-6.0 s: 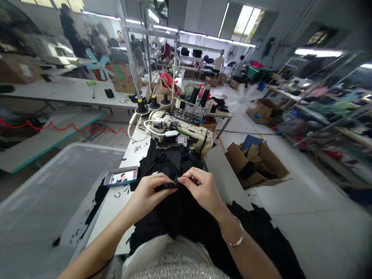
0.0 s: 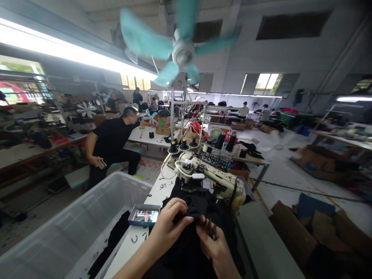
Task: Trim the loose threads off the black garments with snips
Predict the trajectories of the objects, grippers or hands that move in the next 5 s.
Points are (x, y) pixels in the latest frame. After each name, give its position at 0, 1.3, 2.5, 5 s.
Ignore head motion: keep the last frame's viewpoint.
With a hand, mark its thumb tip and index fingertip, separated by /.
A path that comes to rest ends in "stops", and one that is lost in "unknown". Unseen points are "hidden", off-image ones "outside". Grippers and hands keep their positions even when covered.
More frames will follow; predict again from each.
small thread snips: (210, 230) (222, 228) (212, 215) outside
black garment: (189, 232) (193, 251) (196, 257) outside
left hand: (190, 216)/(185, 218) (199, 227)/(202, 227) (196, 229)/(199, 231) (203, 229)/(208, 224)
right hand: (198, 225)/(193, 217) (203, 226)/(200, 225) (198, 213)/(202, 222) outside

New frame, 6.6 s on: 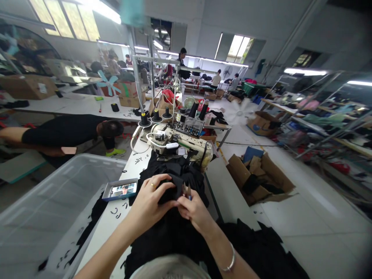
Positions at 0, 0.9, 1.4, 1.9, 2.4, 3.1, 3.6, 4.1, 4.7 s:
black garment: (170, 217) (162, 191) (166, 181) (167, 203) (170, 208) (176, 213) (214, 231) (257, 258) hidden
black garment: hidden hidden hidden hidden hidden hidden hidden (175, 198) (165, 199)
left hand: (172, 197)/(172, 187) (166, 195)/(165, 189) (167, 207)/(173, 194) (172, 197)/(173, 193) (172, 183)/(173, 185) (177, 189)/(179, 188) (188, 185)/(191, 187) (176, 184)/(179, 183) (149, 200)/(150, 201)

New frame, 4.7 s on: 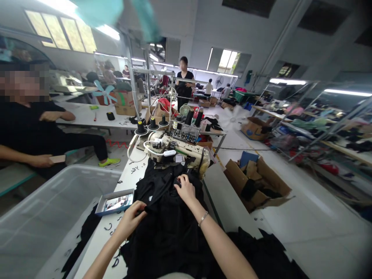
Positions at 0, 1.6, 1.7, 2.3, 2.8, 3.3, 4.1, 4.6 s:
small thread snips: hidden (186, 174) (202, 179) (181, 188) (183, 187) (182, 184) hidden hidden
black garment: (164, 209) (160, 192) (167, 197) (165, 223) (170, 217) (168, 218) (168, 227) (208, 243)
left hand: (147, 211)/(148, 212) (164, 176)/(155, 181) (170, 194)/(161, 199) (168, 198)/(159, 197) (168, 196)/(171, 192) (169, 197)/(170, 198) (170, 202)/(174, 202) (186, 227)/(193, 225)
right hand: (176, 185)/(177, 180) (179, 182)/(168, 165) (200, 192)/(178, 160) (171, 190)/(163, 192) (172, 186)/(174, 196) (171, 184)/(175, 190) (175, 201)/(171, 201) unknown

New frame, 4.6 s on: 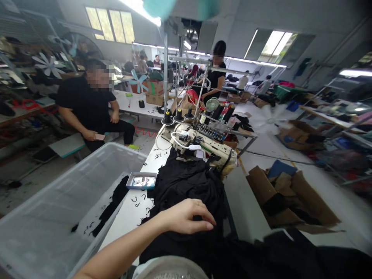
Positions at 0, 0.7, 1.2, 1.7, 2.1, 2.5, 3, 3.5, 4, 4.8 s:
small thread snips: hidden hidden hidden (198, 209) (246, 223) (221, 200) (224, 190) (224, 195) hidden hidden
black garment: (242, 255) outside hidden hidden hidden hidden hidden hidden hidden hidden
black garment: hidden (194, 206) (197, 210) (177, 198) (210, 199) (194, 200) (189, 200) (195, 208) (199, 216) (196, 215)
left hand: (213, 227)/(220, 227) (190, 201)/(193, 204) (203, 206)/(200, 190) (174, 169)/(178, 166) (217, 158)/(224, 155) (189, 170)/(196, 169) (180, 177)/(185, 162) (190, 182)/(198, 181) (204, 196)/(206, 192) (198, 189)/(198, 193)

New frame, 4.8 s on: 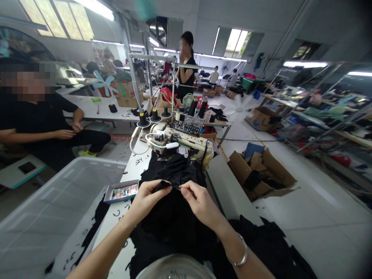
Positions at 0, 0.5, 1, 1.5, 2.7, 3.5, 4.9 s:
small thread snips: hidden hidden hidden (300, 232) (184, 203) (183, 210) (191, 188)
black garment: (173, 213) (173, 218) (212, 232) (253, 248) hidden hidden hidden
black garment: hidden hidden hidden (175, 186) (170, 200) (166, 207) (169, 208)
left hand: (171, 188)/(172, 191) (175, 193)/(178, 192) (193, 186)/(195, 187) (178, 155)/(175, 158) (174, 190)/(175, 186) (170, 193)/(171, 177) (175, 195)/(171, 194)

